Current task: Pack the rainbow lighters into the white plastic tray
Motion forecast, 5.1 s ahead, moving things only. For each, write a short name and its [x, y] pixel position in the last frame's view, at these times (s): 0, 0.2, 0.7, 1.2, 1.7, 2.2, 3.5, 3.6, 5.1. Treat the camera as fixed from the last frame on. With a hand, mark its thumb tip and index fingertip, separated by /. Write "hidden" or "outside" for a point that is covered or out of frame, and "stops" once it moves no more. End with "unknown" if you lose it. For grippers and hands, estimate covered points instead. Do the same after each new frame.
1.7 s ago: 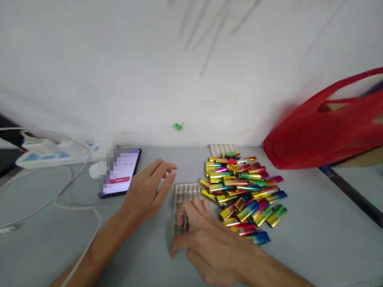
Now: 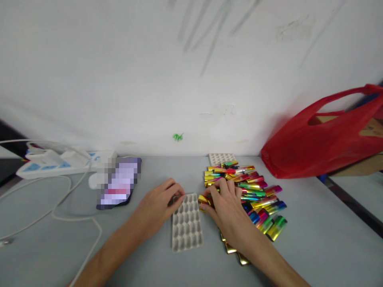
red and gold lighter: hidden hidden [217, 187] [208, 181] [215, 196] [218, 196] [220, 190] [219, 192] [173, 197]
left hand: [183, 196]/[184, 200] [183, 197]/[184, 201] [184, 196]/[185, 201] [183, 196]/[184, 199] [184, 195]/[184, 200] [184, 196]/[185, 200] [183, 189]/[182, 196] [183, 189]/[183, 191] [178, 197]/[171, 194]
right hand: [202, 203]/[205, 199] [202, 204]/[206, 198] [215, 183]/[213, 183] [214, 189]/[202, 179] [213, 181]/[204, 193] [218, 180]/[223, 209] [221, 179]/[222, 202] [220, 178]/[216, 201] [206, 206]/[202, 201]

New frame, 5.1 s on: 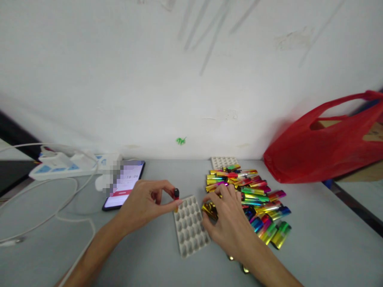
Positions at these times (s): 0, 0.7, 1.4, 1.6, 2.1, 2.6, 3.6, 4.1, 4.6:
red and gold lighter: [176, 200] [176, 202] [184, 201] stops
gold metallic lighter: [209, 210] [209, 208] [210, 187] [207, 190] [215, 202] [222, 197] [216, 198] [194, 200] [196, 201]
left hand: [181, 200]/[174, 197] [182, 213]/[179, 200] [189, 210]/[185, 207] [189, 209]/[184, 208] [190, 210]/[185, 207] [191, 209]/[185, 208] [191, 210]/[187, 204] [192, 213]/[187, 208] [191, 214]/[189, 208]
right hand: [208, 210]/[204, 205] [208, 206]/[208, 205] [221, 180]/[218, 184] [215, 189]/[205, 186] [216, 185]/[206, 196] [223, 187]/[232, 211] [219, 185]/[209, 196] [201, 206]/[194, 197] [201, 204]/[193, 198]

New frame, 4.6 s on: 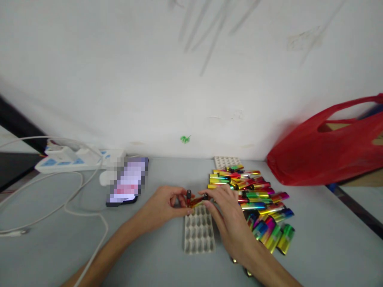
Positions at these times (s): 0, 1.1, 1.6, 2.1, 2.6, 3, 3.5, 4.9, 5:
blue and gold lighter: hidden hidden [215, 193] [216, 192] [222, 193] [231, 198] [228, 198] [201, 200] [200, 200]
right hand: [204, 203]/[197, 196] [220, 206]/[214, 199] [215, 190]/[219, 191] [221, 191]/[210, 184] [226, 184]/[210, 188] [232, 183]/[236, 212] [230, 187]/[236, 213] [205, 203]/[200, 197] [204, 204]/[200, 195]

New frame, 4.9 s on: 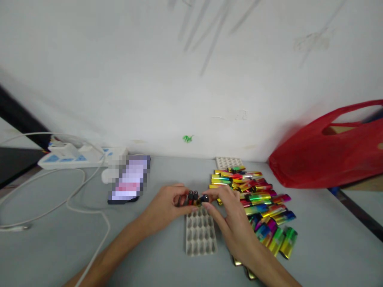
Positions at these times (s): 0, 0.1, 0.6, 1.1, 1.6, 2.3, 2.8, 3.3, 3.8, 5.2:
green and gold lighter: hidden hidden hidden [223, 194] [221, 180] [217, 200] [223, 199] [231, 196] [233, 196] [209, 199]
right hand: [207, 203]/[202, 197] [206, 204]/[202, 195] [219, 203]/[211, 194] [219, 194]/[216, 190] [228, 180]/[227, 179] [215, 205]/[209, 203] [224, 185]/[223, 211] [232, 187]/[237, 210] [237, 185]/[238, 210] [206, 200]/[203, 198]

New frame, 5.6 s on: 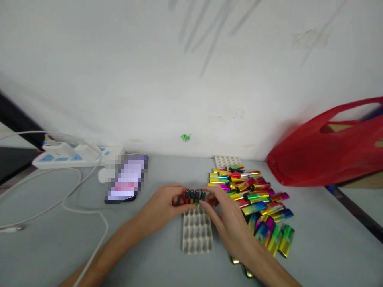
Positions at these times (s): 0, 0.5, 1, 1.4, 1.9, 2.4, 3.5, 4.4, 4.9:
pink-red and gold lighter: hidden hidden hidden hidden [222, 179] [224, 189] [233, 191] [218, 194] [210, 196]
right hand: [204, 203]/[200, 192] [234, 190]/[235, 183] [238, 189]/[237, 186] [236, 185]/[233, 184] [230, 176]/[225, 176] [218, 189]/[217, 188] [234, 182]/[239, 203] unknown

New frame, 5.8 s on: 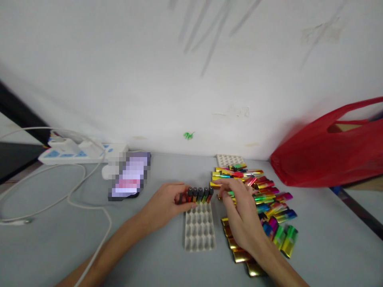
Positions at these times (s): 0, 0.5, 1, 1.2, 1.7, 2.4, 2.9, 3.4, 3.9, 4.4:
left hand: [198, 205]/[185, 205] [199, 205]/[184, 205] [199, 205]/[184, 205] [199, 204]/[183, 205] [198, 205]/[184, 205] [199, 204]/[184, 206] [198, 204]/[184, 206] [199, 208]/[195, 195] [201, 215]/[191, 200] [199, 216]/[193, 198]
right hand: [225, 192]/[214, 186] [226, 198]/[222, 192] [225, 194]/[220, 190] [226, 194]/[220, 190] [223, 184]/[226, 185] [228, 183]/[224, 180] [223, 188]/[226, 196] [231, 181]/[239, 206] [233, 181]/[239, 204] [231, 179]/[229, 198]

